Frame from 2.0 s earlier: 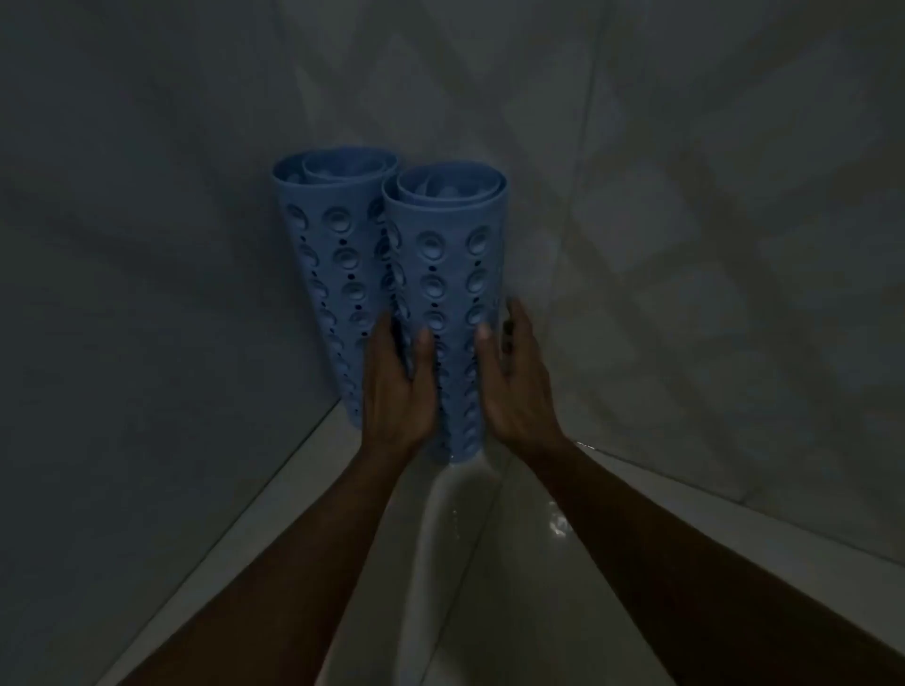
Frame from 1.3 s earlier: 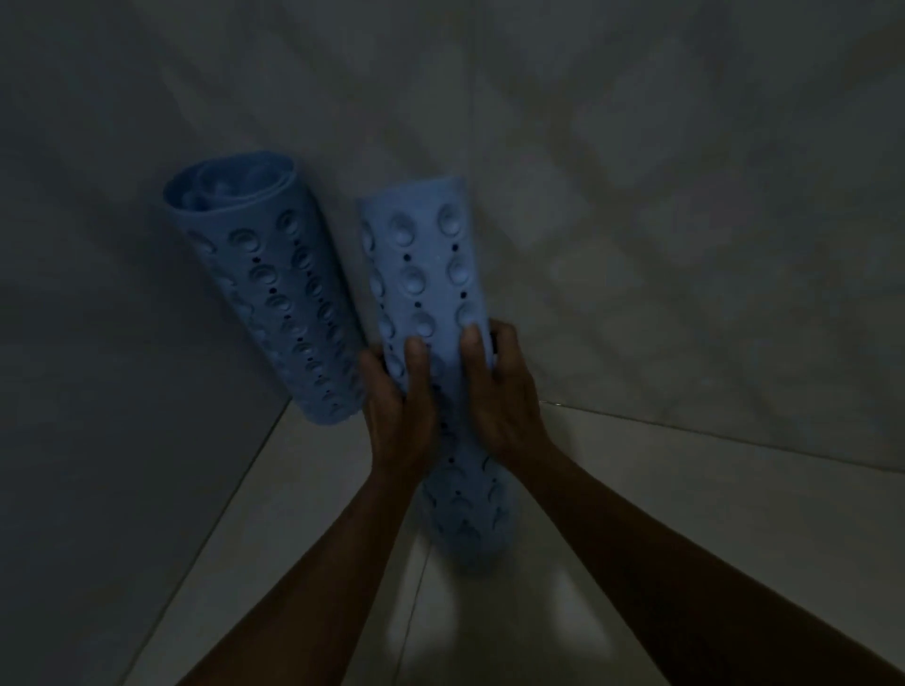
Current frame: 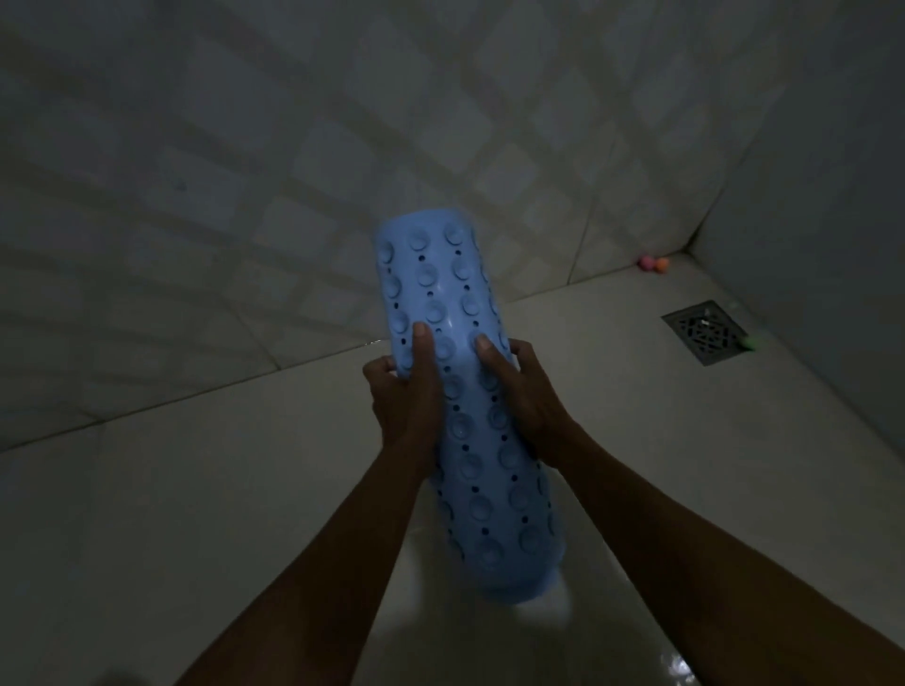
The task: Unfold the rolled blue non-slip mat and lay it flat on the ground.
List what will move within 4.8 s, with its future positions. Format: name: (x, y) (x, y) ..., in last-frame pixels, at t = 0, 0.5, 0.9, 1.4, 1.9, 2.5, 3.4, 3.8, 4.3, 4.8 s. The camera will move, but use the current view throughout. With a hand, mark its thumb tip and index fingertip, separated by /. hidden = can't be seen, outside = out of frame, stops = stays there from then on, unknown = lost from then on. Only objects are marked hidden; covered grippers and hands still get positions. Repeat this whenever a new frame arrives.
blue non-slip mat: (464, 402) (551, 405) (554, 415) (592, 401) (603, 424) (574, 433) (546, 453) (535, 458) (524, 460) (498, 477)
left hand: (421, 319)/(410, 358) (526, 332)/(483, 362) (519, 341)/(485, 367) (560, 330)/(533, 356) (590, 367)/(561, 390) (557, 421)/(517, 426) (506, 466)/(498, 474) (485, 481)/(460, 501) (462, 476)/(443, 495) (397, 508)/(380, 512)
right hand: (476, 340)/(488, 342) (557, 335)/(553, 342) (552, 344)/(550, 353) (587, 344)/(573, 354) (599, 367)/(594, 367) (573, 410)/(577, 373) (530, 440)/(538, 417) (487, 459)/(497, 418) (469, 474)/(479, 432) (417, 497)/(436, 451)

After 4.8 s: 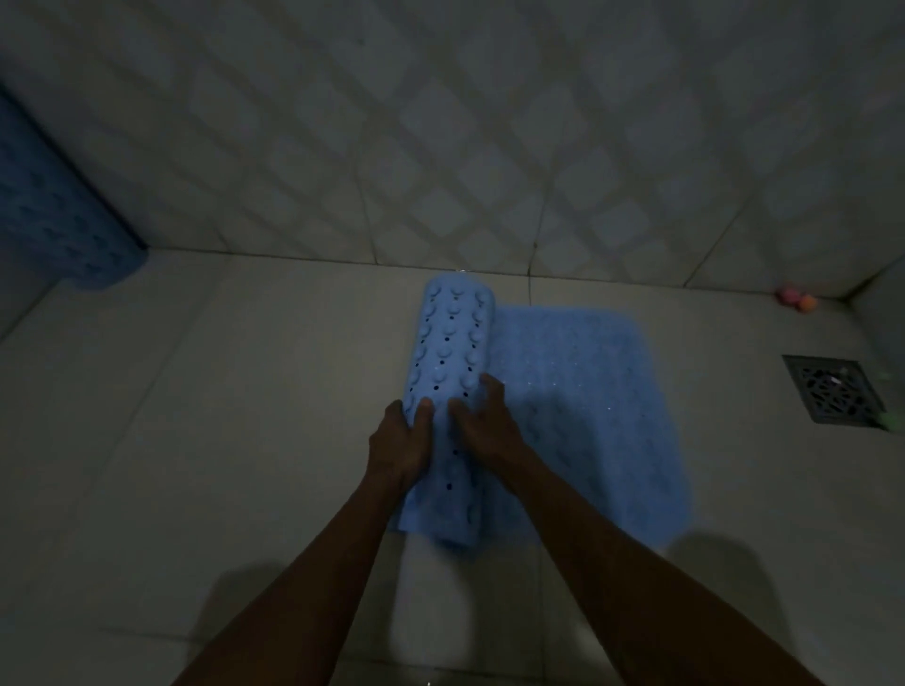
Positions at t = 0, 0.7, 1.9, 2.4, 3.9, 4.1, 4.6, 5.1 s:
blue non-slip mat: (530, 417) (490, 411) (481, 414) (436, 414) (440, 386) (443, 395) (425, 401) (416, 397)
left hand: (427, 397)/(411, 402) (359, 394)/(353, 396) (297, 422)/(279, 422) (256, 410)/(216, 358) (335, 339)/(324, 310) (337, 341)/(324, 313) (328, 392)/(311, 357) (314, 418)/(309, 383)
right hand: (449, 398)/(482, 372) (392, 376)/(425, 368) (310, 388)/(319, 370) (310, 385)/(330, 361) (377, 336)/(390, 308) (377, 336)/(388, 309) (354, 389)/(373, 353) (341, 434)/(365, 393)

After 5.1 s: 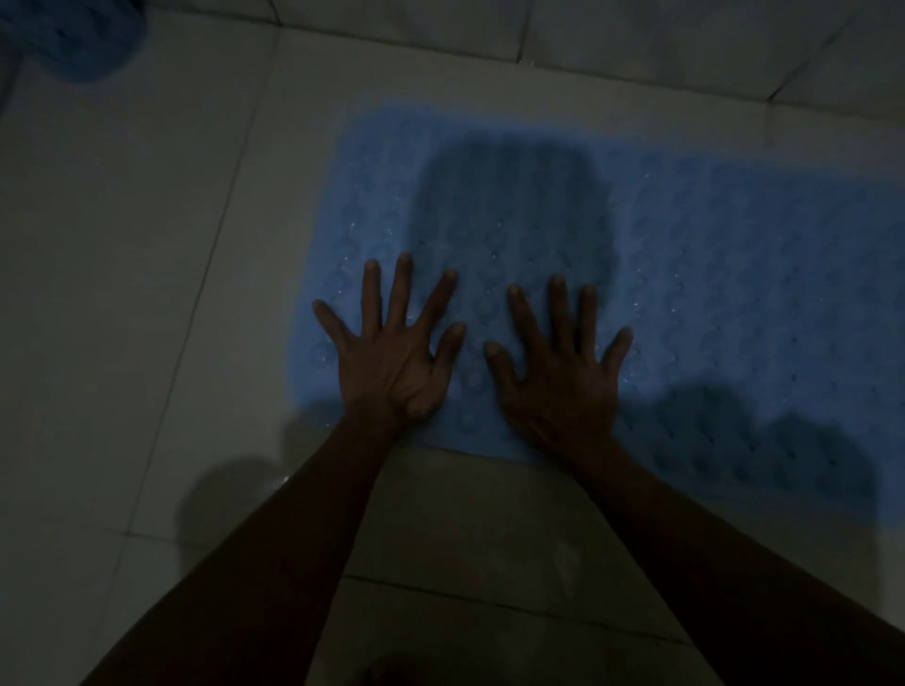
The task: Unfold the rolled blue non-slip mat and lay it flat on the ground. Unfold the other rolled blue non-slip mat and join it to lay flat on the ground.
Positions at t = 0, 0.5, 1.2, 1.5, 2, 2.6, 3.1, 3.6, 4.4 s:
blue non-slip mat: (615, 311) (610, 302) (544, 302) (537, 304) (530, 319) (506, 339) (523, 350) (523, 321) (376, 229)
left hand: (457, 324)/(444, 269) (460, 324)/(446, 274) (755, 364)/(739, 298) (749, 364)/(732, 300) (774, 260)/(754, 205) (766, 237)/(754, 177) (764, 237)/(752, 173) (755, 243)/(743, 189) outside
right hand: (496, 349)/(527, 292) (495, 346)/(520, 290) (797, 368)/(854, 327) (788, 369)/(851, 328) (824, 276)/(870, 234) (798, 243)/(833, 202) (796, 239)/(838, 197) (791, 239)/(819, 200) outside

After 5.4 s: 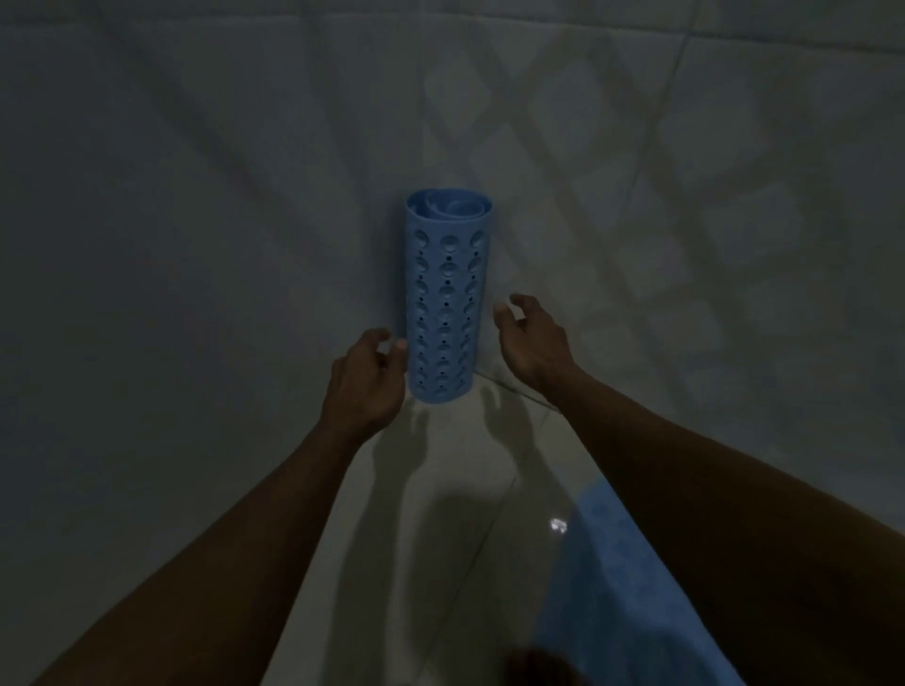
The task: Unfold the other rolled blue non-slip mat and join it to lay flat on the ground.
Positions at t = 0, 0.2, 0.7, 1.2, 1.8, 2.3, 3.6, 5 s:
blue non-slip mat: (447, 294) (447, 294) (442, 286) (458, 332) (638, 377) (893, 503) outside outside
left hand: (400, 340)/(387, 334) (423, 289)/(399, 285) (436, 260)/(424, 252) (452, 254)/(455, 279) (672, 284)/(613, 294) outside/(893, 372) outside unknown
right hand: (503, 301)/(514, 295) (487, 272)/(505, 268) (462, 256)/(477, 254) (483, 242)/(474, 264) (749, 254)/(722, 293) outside outside unknown

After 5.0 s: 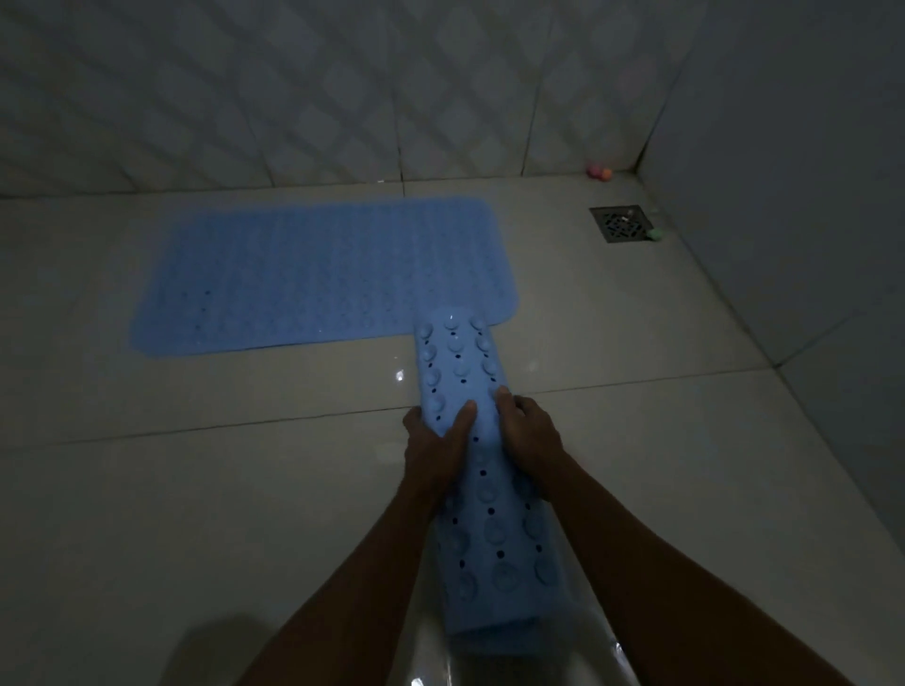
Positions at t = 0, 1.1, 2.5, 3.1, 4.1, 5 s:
blue non-slip mat: (481, 474) (507, 452) (433, 460) (407, 462) (405, 465) (363, 464)
left hand: (476, 400)/(439, 411) (498, 391)/(452, 390) (355, 423)/(334, 434) (315, 435)/(321, 445) (274, 428)/(251, 439) (191, 441)/(189, 439)
right hand: (498, 385)/(502, 401) (529, 382)/(527, 376) (396, 423)/(431, 400) (349, 439)/(387, 404) (300, 438)/(322, 410) (201, 439)/(226, 422)

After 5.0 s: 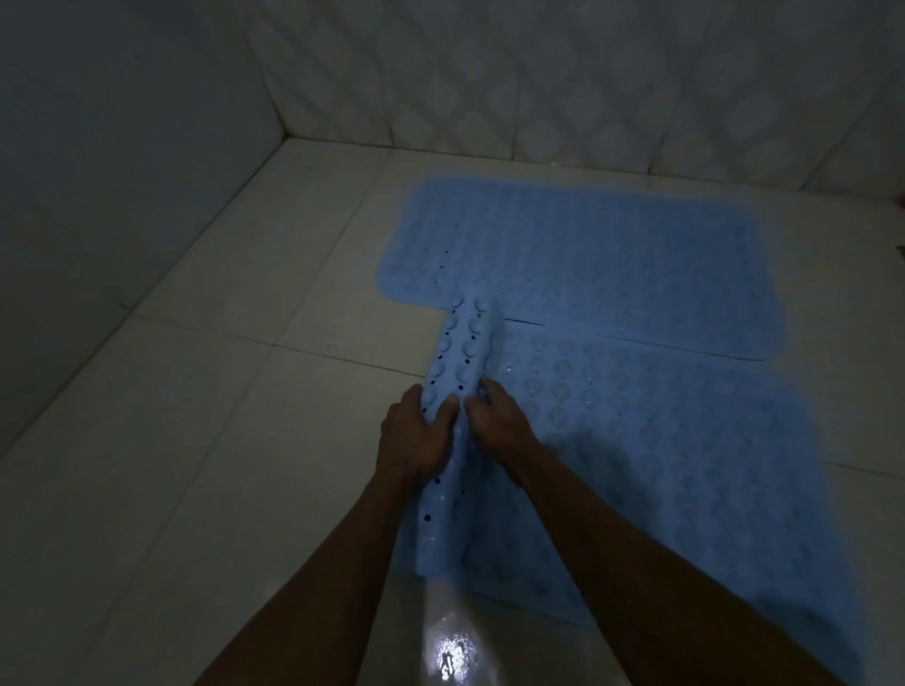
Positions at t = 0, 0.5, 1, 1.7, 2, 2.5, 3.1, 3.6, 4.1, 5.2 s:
blue non-slip mat: (608, 474) (594, 466) (578, 457) (546, 446) (539, 433) (538, 422) (549, 451) (528, 435) (553, 450) (567, 458)
left hand: (453, 396)/(440, 391) (402, 403)/(383, 379) (394, 359)/(378, 328) (428, 352)/(412, 316) (428, 351)/(411, 317) (429, 351)/(411, 318) (410, 433)/(389, 394) (403, 446)/(384, 408) (402, 443)/(386, 404) (672, 522)/(658, 467)
right hand: (459, 396)/(466, 384) (434, 391)/(436, 371) (455, 374)/(460, 347) (455, 372)/(471, 335) (456, 372)/(469, 334) (457, 370)/(469, 334) (441, 453)/(459, 407) (441, 465)/(459, 417) (445, 460)/(460, 417) (704, 534)/(734, 491)

